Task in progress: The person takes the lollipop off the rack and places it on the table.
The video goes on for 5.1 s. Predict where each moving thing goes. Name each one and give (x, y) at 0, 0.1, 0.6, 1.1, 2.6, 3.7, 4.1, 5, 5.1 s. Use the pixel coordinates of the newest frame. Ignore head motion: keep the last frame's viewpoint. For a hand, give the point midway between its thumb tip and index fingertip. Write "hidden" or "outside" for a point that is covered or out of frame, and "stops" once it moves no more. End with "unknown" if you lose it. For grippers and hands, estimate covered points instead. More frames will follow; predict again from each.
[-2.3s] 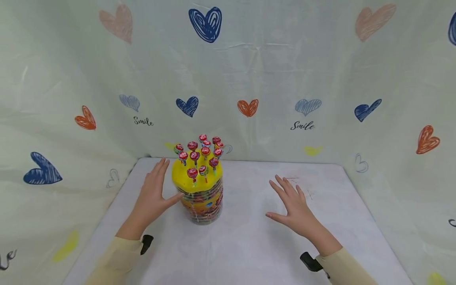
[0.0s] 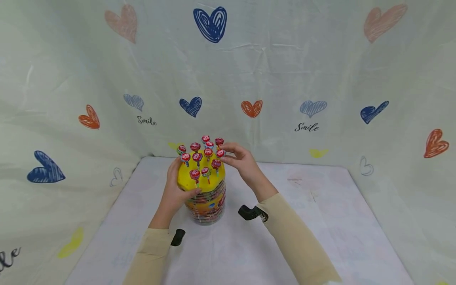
blue-wrapped lollipop: (221, 154) (221, 154) (224, 149) (246, 163) (240, 195) stops
right hand: (217, 153) (217, 154) (222, 148) (243, 162) (237, 196) (235, 198) (236, 198) (237, 176) (236, 172)

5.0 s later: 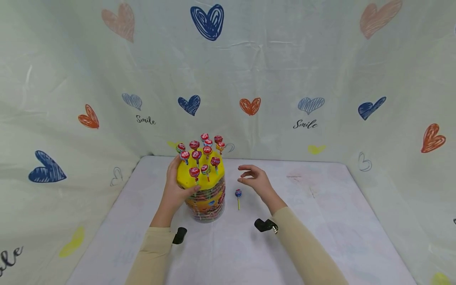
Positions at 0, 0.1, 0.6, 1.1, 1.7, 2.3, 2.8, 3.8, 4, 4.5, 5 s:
orange-wrapped lollipop: (221, 146) (221, 146) (221, 146) (219, 147) (222, 145) (239, 158) (247, 174) (248, 192) stops
right hand: (237, 174) (235, 170) (225, 155) (217, 155) (220, 151) (238, 163) (245, 178) (246, 196) stops

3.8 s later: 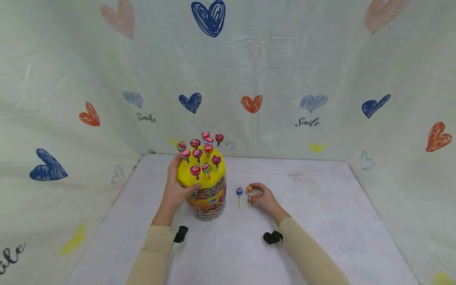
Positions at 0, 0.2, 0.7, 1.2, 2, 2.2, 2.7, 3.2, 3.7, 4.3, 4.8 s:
right hand: (248, 194) (247, 194) (246, 195) (245, 195) (245, 196) (244, 196) (245, 196) (244, 184) (232, 158) (218, 145) (214, 145)

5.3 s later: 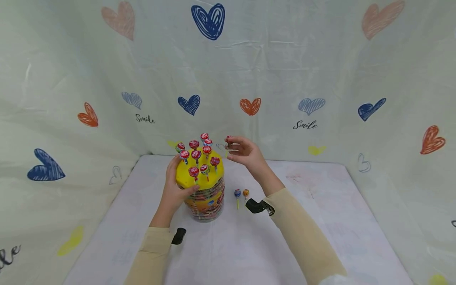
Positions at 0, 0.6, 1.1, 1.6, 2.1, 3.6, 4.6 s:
red-wrapped lollipop: (227, 141) (243, 163) (253, 177) (261, 185) (257, 191) stops
right hand: (225, 149) (240, 168) (250, 183) (258, 189) (255, 194) (253, 196) (251, 197)

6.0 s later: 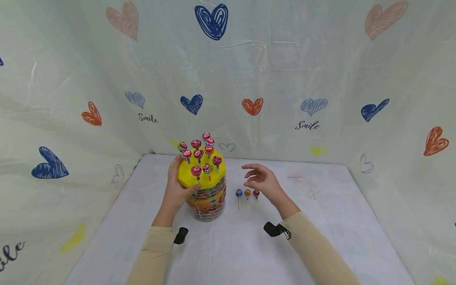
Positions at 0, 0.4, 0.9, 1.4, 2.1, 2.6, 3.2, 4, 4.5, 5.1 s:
dark maroon lollipop: (217, 162) (217, 162) (216, 161) (220, 157) (245, 165) (259, 177) (265, 185) (265, 192) stops
right hand: (242, 176) (227, 175) (216, 174) (218, 170) (242, 174) (257, 183) (264, 189) (264, 196) stops

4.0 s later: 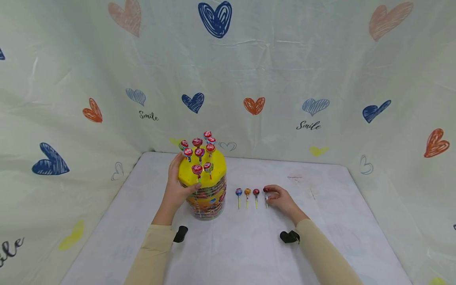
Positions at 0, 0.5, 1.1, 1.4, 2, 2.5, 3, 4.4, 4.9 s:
right hand: (264, 196) (262, 197) (262, 197) (263, 197) (262, 198) (264, 194) (248, 182) (209, 182) (208, 181)

